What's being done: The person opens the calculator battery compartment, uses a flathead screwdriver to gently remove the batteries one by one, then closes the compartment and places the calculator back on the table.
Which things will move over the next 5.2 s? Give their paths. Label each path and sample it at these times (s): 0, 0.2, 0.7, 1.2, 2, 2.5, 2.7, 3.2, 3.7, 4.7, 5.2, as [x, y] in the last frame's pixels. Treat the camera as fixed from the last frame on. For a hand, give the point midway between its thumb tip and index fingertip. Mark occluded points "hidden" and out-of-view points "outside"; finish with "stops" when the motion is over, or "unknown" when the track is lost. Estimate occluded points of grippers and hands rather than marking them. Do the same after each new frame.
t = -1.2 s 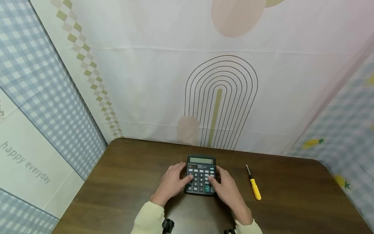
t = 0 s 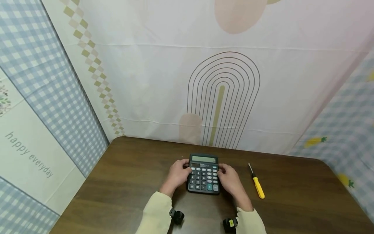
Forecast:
left hand: [192, 165] [193, 164] [192, 161] [193, 160] [194, 158] [193, 156] [193, 155] [192, 155] [193, 155] [197, 159] [198, 163]
right hand: [220, 168] [220, 168] [221, 165] [222, 164] [223, 162] [225, 160] [226, 159] [227, 157] [225, 157] [222, 163] [221, 165]

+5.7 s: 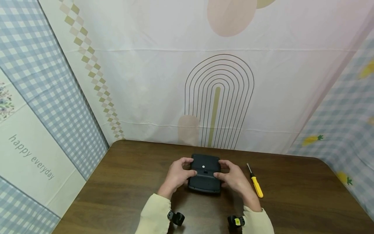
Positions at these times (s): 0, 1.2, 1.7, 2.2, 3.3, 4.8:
right hand: [218, 168] [217, 171] [217, 172] [218, 171] [206, 177] [207, 177]

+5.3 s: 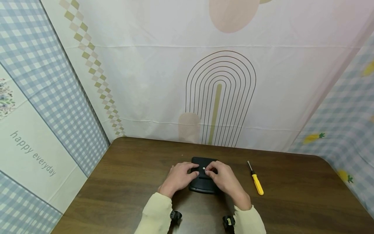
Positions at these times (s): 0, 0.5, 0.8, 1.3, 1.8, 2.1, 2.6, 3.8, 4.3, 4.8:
small black battery cover: [205, 176] [205, 175] [209, 173] [214, 172] [217, 173] [219, 173] [227, 174] [230, 181] stops
right hand: [208, 173] [209, 171] [213, 170] [219, 168] [221, 169] [223, 169] [230, 169] [232, 175] stops

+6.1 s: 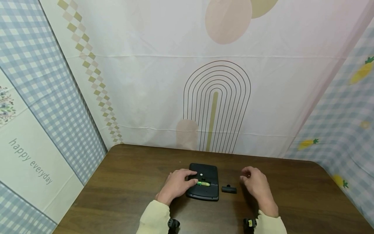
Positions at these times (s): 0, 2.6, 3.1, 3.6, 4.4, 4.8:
yellow-handled screwdriver: hidden hidden [255, 180] [256, 176] [256, 173] [255, 172]

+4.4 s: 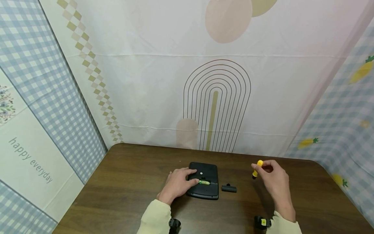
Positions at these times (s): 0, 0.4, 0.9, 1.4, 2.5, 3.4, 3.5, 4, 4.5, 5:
yellow-handled screwdriver: [256, 172] [255, 171] [255, 169] [249, 167] [233, 165] [222, 167] stops
right hand: [258, 165] [257, 164] [257, 161] [252, 158] [237, 157] [225, 158] [224, 159] [220, 160] [220, 161] [225, 162]

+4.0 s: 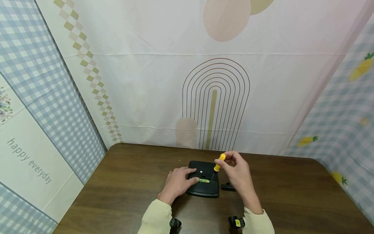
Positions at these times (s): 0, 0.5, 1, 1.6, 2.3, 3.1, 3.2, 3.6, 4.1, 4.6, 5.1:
yellow-handled screwdriver: [217, 167] [217, 168] [220, 168] [222, 169] [226, 170] stops
right hand: [220, 159] [220, 160] [225, 161] [227, 161] [233, 163] [236, 165] stops

